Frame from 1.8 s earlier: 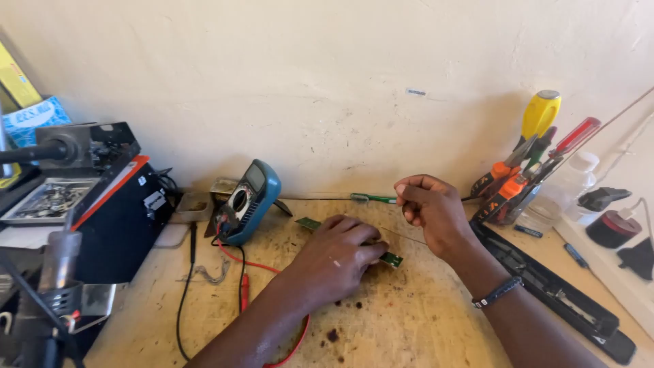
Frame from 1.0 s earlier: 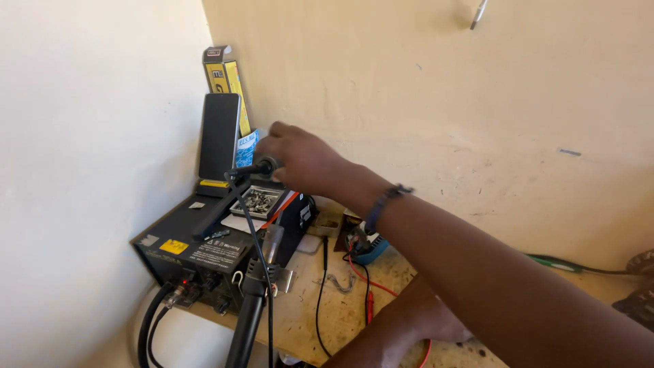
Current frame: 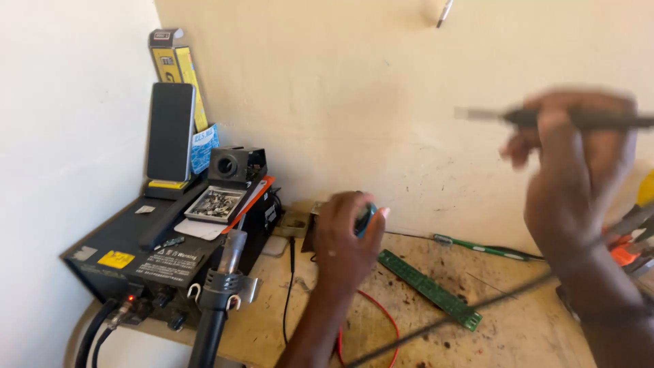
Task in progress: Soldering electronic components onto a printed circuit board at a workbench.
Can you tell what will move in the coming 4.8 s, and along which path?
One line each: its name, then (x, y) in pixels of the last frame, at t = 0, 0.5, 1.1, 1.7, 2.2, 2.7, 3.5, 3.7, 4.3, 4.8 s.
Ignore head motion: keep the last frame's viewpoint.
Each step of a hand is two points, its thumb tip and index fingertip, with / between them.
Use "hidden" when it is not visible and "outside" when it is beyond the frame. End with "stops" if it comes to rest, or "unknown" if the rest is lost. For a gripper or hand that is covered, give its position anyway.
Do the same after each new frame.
black soldering iron: (557, 119) (473, 227) (461, 230) (455, 232) (452, 233) (447, 235) (421, 237) (398, 246) (361, 251) (381, 258)
teal digital multimeter: (364, 219) (320, 179) (296, 267) (268, 274) (264, 280) (257, 279) (265, 279) (265, 279) (265, 279) (258, 280)
red multimeter test lead: (383, 310) (383, 313) (377, 333) stops
silver solder wire: (304, 285) hidden hidden hidden hidden hidden (367, 265) hidden hidden hidden
left hand: (383, 210)/(373, 201) (341, 193)/(308, 160) (325, 280)/(290, 236) (331, 290)/(316, 270) (326, 302)/(309, 258) (297, 286)/(293, 280) (368, 249)/(371, 249) (380, 235)/(396, 250) (377, 250)/(390, 275) (400, 260)/(387, 283)
right hand: (554, 109)/(546, 105) (469, 226)/(464, 220) (456, 229)/(451, 222) (451, 231)/(445, 224) (448, 231)/(442, 225) (442, 236)/(437, 227) (413, 239)/(407, 229) (398, 254)/(389, 238) (407, 261)/(386, 260) (248, 347)/(266, 258)

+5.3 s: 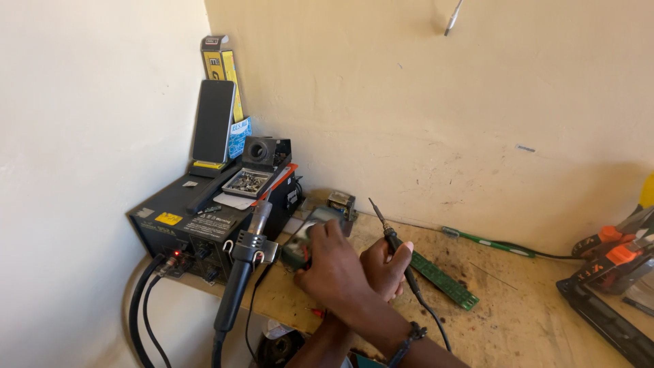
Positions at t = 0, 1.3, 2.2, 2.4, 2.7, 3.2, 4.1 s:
black soldering iron: (394, 242) (401, 246) (409, 250) (410, 240) (401, 243) (400, 241) (439, 207)
red multimeter test lead: (318, 312) (318, 312) (324, 288) (302, 223) (307, 236) (309, 225) (376, 236)
left hand: (410, 243)/(401, 263) (410, 250)/(407, 260) (426, 252)/(412, 267) (422, 249)/(406, 258) (411, 249)/(398, 257) (410, 250)/(402, 254) (449, 200)/(460, 204)
right hand: (301, 279)/(314, 246) (313, 249)/(322, 243) (317, 267)/(325, 274) (321, 203)/(317, 204) (321, 227)/(315, 234) (311, 229)/(328, 242) (449, 207)/(449, 206)

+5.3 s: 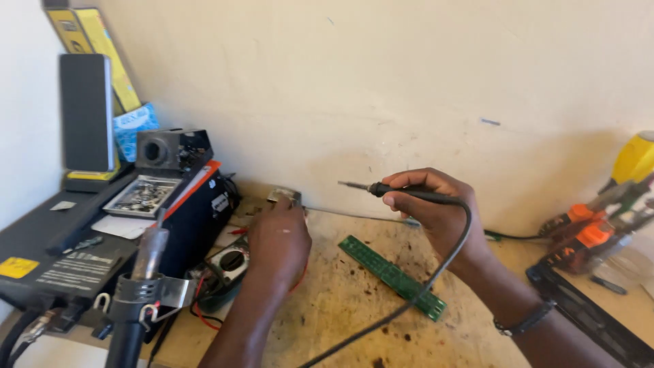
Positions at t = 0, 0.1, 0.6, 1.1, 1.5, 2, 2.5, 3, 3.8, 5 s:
black soldering iron: (399, 191) (382, 186) (329, 189) (322, 191) (333, 192) (476, 197) (478, 221) (462, 230) (451, 230) (425, 237)
long green circuit board: (392, 277) (392, 277) (392, 277) (392, 277) (392, 277) (399, 279) (384, 264) (387, 272) stops
silver solder wire: hidden hidden hidden hidden hidden hidden hidden (353, 230) (335, 215) (380, 248)
left hand: (301, 217)/(300, 225) (302, 226)/(295, 235) (284, 228)/(276, 231) (279, 227)/(273, 229) (287, 226)/(271, 227) (373, 248)/(372, 243) (396, 309)/(409, 283) (356, 234)/(365, 215) (338, 220)/(348, 207) (386, 263)/(399, 214)
right hand: (385, 196)/(392, 184) (371, 186)/(378, 180) (314, 186)/(324, 185) (309, 199)/(314, 191) (320, 202)/(323, 193) (457, 191)/(469, 188) (459, 216)/(468, 214) (444, 223)/(454, 220) (434, 227)/(444, 223) (391, 262)/(399, 235)

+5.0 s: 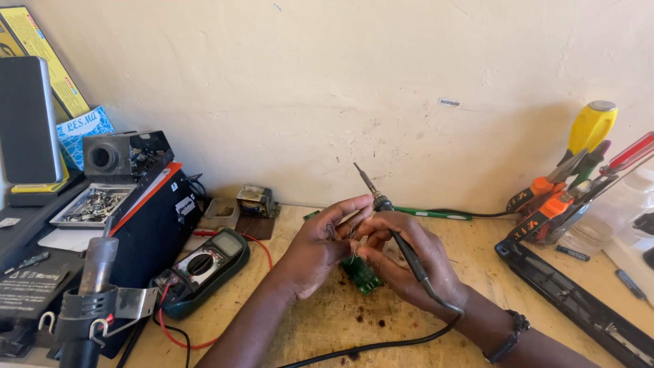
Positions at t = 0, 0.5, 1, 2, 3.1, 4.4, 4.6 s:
black soldering iron: (390, 222) (384, 216) (385, 214) (418, 199) (427, 215) (420, 231) (420, 231)
long green circuit board: (349, 262) (349, 262) (349, 262) (344, 253) (331, 234) stops
silver solder wire: (349, 237) (344, 229) (347, 225) (325, 261) (332, 255) (334, 264) (334, 264)
left hand: (357, 251)/(368, 202) (359, 241)/(368, 204) (355, 235)/(366, 210) (349, 271)/(350, 264) (353, 263)/(352, 258) stops
right hand: (360, 250)/(365, 222) (361, 253)/(359, 219) (368, 249)/(362, 220) (418, 203)/(397, 186) (411, 216)/(413, 213) (400, 231)/(403, 232) (403, 230)/(406, 231)

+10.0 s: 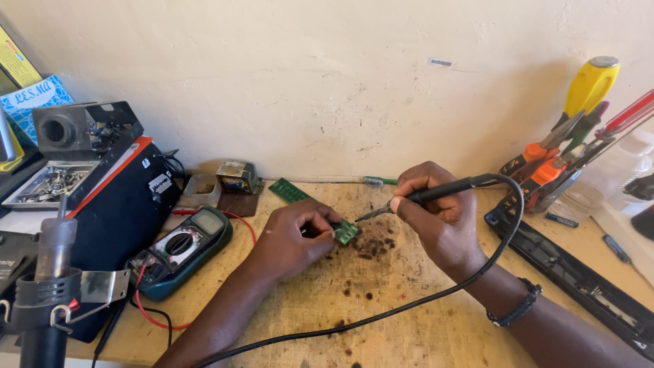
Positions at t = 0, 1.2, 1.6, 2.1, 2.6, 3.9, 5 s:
black soldering iron: (417, 197) (410, 203) (409, 204) (409, 206) (407, 208) stops
silver solder wire: (332, 228) (347, 224) stops
left hand: (331, 234)/(330, 235) (345, 229)/(347, 228) (348, 228)/(348, 227) (349, 227)/(350, 227) (350, 227)/(350, 226) (346, 223)/(347, 227) (345, 222)/(347, 225)
right hand: (392, 197)/(398, 196) (389, 201)/(393, 199) (387, 201)/(390, 200) (386, 203)/(388, 203) (387, 206)/(388, 207) stops

